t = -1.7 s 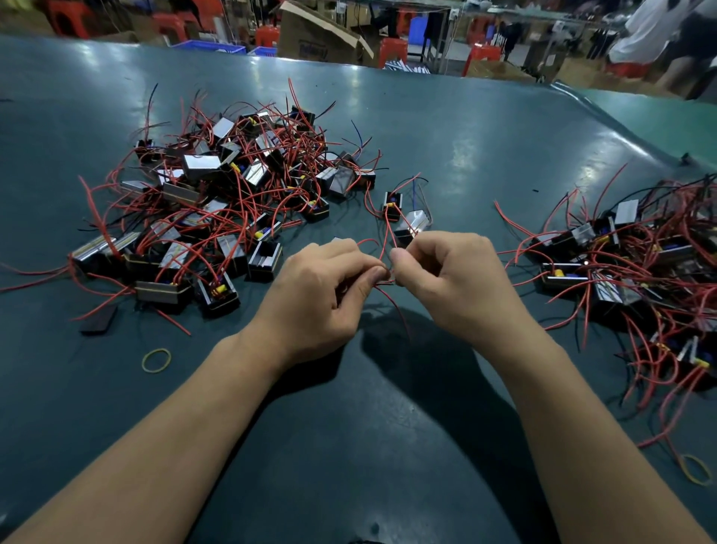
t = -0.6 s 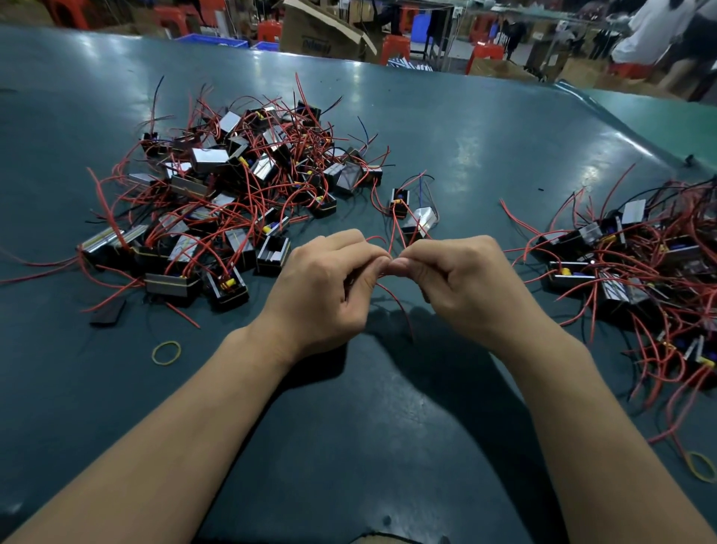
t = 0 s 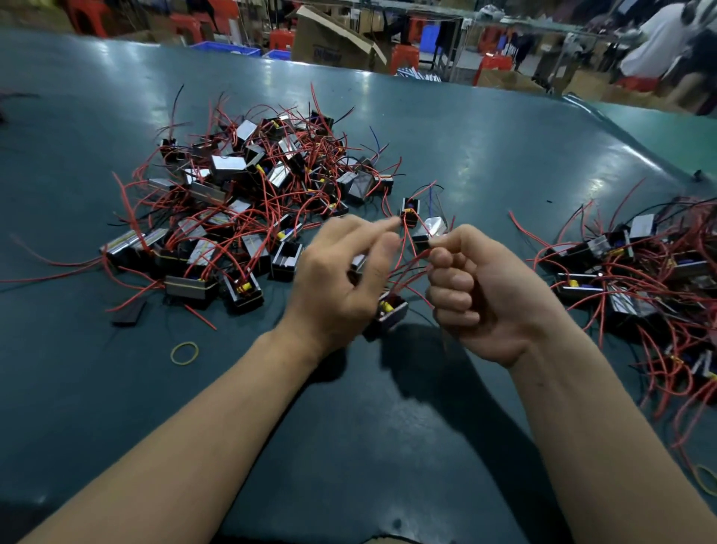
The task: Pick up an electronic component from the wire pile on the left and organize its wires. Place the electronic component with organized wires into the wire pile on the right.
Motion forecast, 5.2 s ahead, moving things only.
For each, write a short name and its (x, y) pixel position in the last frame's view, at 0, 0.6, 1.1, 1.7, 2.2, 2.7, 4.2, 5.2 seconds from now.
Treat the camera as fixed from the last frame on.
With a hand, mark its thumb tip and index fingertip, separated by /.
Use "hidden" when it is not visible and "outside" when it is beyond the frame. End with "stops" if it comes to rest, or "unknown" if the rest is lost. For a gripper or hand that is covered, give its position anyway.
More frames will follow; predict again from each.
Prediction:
pair of black components with red wires: (387, 311) (525, 315) (611, 318) (587, 305) stops
silver component with blue and brown wires: (429, 231) (429, 231) (429, 231) (387, 253) (441, 216) (401, 225) (441, 289) (456, 336)
black and silver component with red wires: (410, 211) (410, 211) (410, 211) (410, 211) (410, 211) (410, 211) (410, 211) (369, 332)
silver-topped black component with red wire: (357, 267) (357, 267) (365, 264) (359, 246) stops
left hand: (385, 232)/(394, 223) (304, 198)/(336, 213) (378, 266)/(377, 249) (359, 254)/(357, 232) (367, 252)/(361, 227) (400, 245)/(393, 230) (319, 250)/(313, 231) (394, 276)/(395, 269)
right hand: (428, 240)/(445, 254) (385, 268)/(378, 266) (528, 258)/(515, 271) (392, 261)/(390, 233) (455, 195)/(440, 202) (436, 209)/(399, 228) (445, 228)/(436, 247) (430, 260)/(411, 253)

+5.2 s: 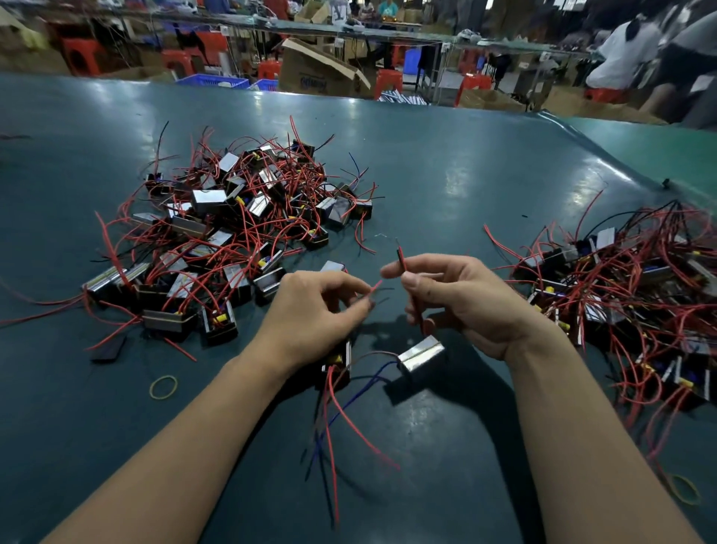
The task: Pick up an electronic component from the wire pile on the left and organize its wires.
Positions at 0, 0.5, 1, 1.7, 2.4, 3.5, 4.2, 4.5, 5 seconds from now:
silver component with blue and brown wires: (421, 359) (375, 370) (377, 371) (370, 369) (370, 368) (402, 366) (396, 369) (395, 371) (395, 378)
black and silver component with red wires: (337, 359) (322, 339) (319, 343) (321, 349) hidden (374, 233) (368, 221) stops
silver component with yellow part and red wires: (259, 205) (259, 205) (259, 205) (259, 205) (259, 205) (259, 205) (249, 187) (245, 179) (345, 297)
left hand: (371, 299)/(371, 292) (345, 259)/(349, 260) (356, 259)/(360, 256) (359, 266)/(364, 256) (359, 270)/(364, 256) (388, 208)/(363, 221) (265, 230)/(245, 209) (266, 172)/(238, 152) (389, 256)/(355, 284)
right hand: (401, 283)/(383, 277) (376, 263)/(376, 266) (386, 248)/(386, 251) (384, 247)/(382, 246) (387, 244)/(395, 256) (428, 232)/(419, 246) (415, 239)/(409, 251) (414, 241)/(408, 252) (405, 247)/(398, 258)

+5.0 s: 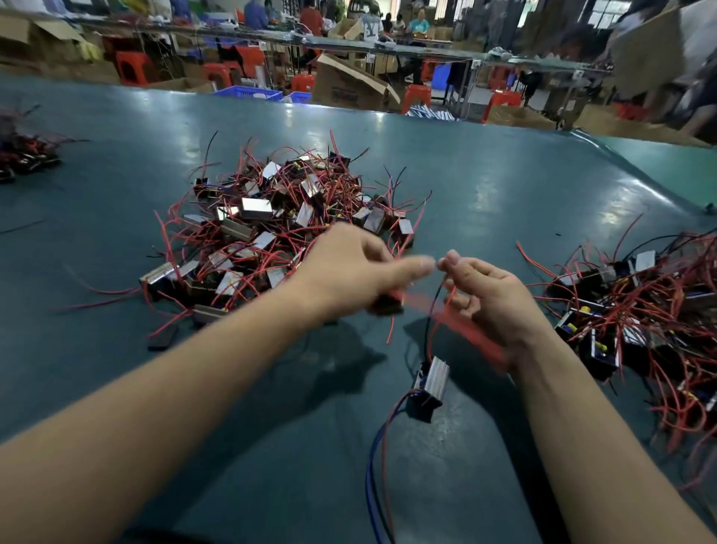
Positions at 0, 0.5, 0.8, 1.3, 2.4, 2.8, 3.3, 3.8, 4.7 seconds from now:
silver component with blue and brown wires: (429, 385) (422, 390) (413, 394) (416, 395) (401, 379) (393, 380) (381, 370) (378, 373) (380, 367)
silver component with yellow part and red wires: (387, 302) (374, 354) (369, 357) (370, 363) (372, 358) (369, 361) (363, 360) (359, 364) (363, 359)
left hand: (430, 265)/(395, 290) (399, 290)/(401, 291) (399, 287)/(410, 281) (416, 300)/(422, 291) (410, 288)/(420, 287) (401, 287)/(414, 290) (401, 289)/(410, 294) (399, 300)/(407, 302) (398, 292)/(400, 302)
right hand: (445, 257)/(437, 268) (424, 275)/(416, 271) (420, 276)/(419, 271) (424, 281)/(416, 274) (427, 273)/(428, 270) (420, 276)/(419, 272) (422, 276)/(420, 269) (417, 287)/(418, 296) (427, 291)/(417, 271)

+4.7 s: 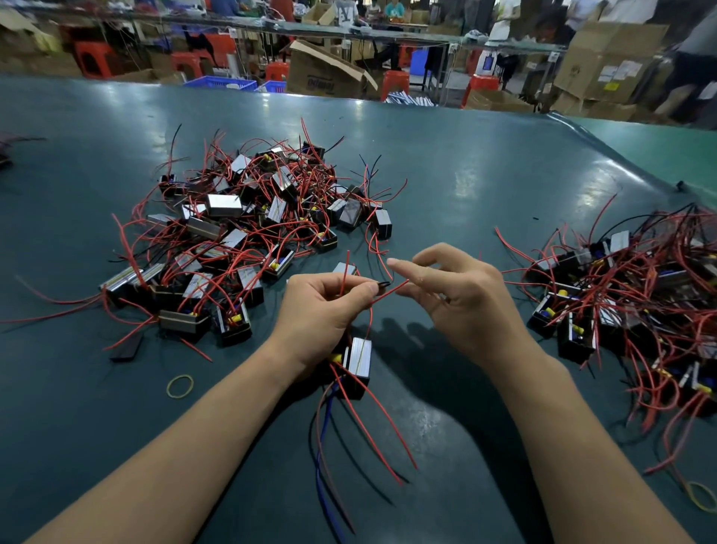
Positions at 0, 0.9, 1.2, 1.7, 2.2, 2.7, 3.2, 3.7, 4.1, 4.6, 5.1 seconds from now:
left hand: (374, 286)/(375, 296) (371, 280)/(377, 283) (374, 281)/(380, 287) (379, 287)/(388, 282) (372, 278)/(378, 274) (362, 276)/(364, 261) (371, 280)/(382, 265) (374, 287)/(382, 288) (370, 282)/(380, 281) stops
right hand: (402, 284)/(391, 263) (396, 270)/(394, 287) (398, 284)/(389, 275) (391, 283)/(401, 296) (381, 288)/(395, 296) (395, 277)/(397, 233) (379, 270)/(377, 267) (403, 257)/(400, 271) (387, 284)/(383, 272) (384, 274)/(385, 275) (387, 275)/(386, 273)

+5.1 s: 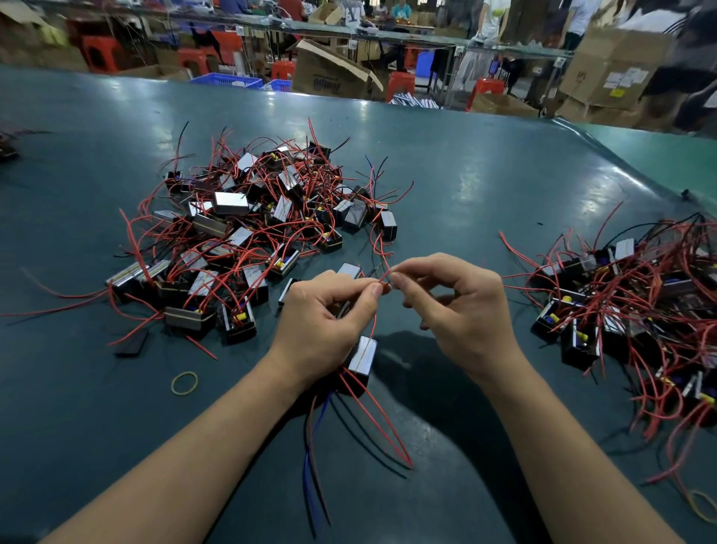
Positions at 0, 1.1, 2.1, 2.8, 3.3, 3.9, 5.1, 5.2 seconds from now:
left hand: (377, 284)/(387, 282) (377, 296)/(390, 292) (382, 303)/(393, 300) (370, 282)/(380, 285) (380, 297)/(391, 294) (372, 288)/(384, 290) stops
right hand: (395, 277)/(393, 275) (410, 269)/(406, 279) (400, 291)/(394, 289) (394, 275)/(398, 280) (390, 283)/(397, 301) (394, 276)/(398, 291) (391, 303)/(394, 281) (391, 296)/(395, 288)

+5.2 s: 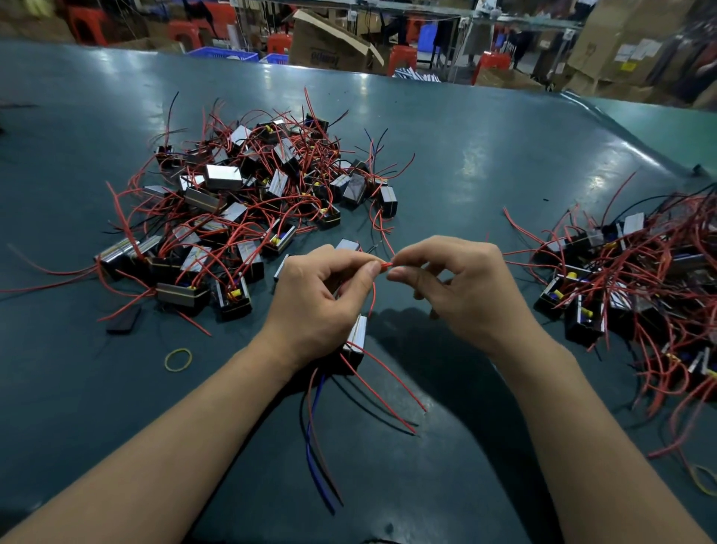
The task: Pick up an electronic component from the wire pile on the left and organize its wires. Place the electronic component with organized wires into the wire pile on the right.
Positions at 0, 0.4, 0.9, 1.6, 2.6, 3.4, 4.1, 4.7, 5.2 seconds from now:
silver component with blue and brown wires: (354, 340) (351, 343) (361, 344) hidden (590, 320) stops
small silver component with red and black wires: hidden hidden hidden hidden hidden (404, 117) (451, 241) (451, 244) (438, 247)
black component with yellow part and red wires: (328, 216) (328, 216) (328, 216) (328, 216) (328, 216) (328, 216) (328, 216) (341, 246) (358, 283)
left hand: (374, 264)/(382, 265) (372, 264)/(382, 265) (379, 262)/(385, 262) (212, 217)/(283, 221) (282, 256)/(290, 237) (309, 267)/(315, 265) (313, 249)/(303, 230) (327, 208)/(319, 168) (372, 298)/(364, 265)
right hand: (389, 270)/(394, 262) (391, 264)/(394, 266) (400, 267)/(426, 275) (311, 290)/(303, 274) (361, 232)/(353, 228) (400, 106)/(388, 75) (445, 246)/(451, 221) (444, 242)/(446, 220) (427, 242)/(427, 224)

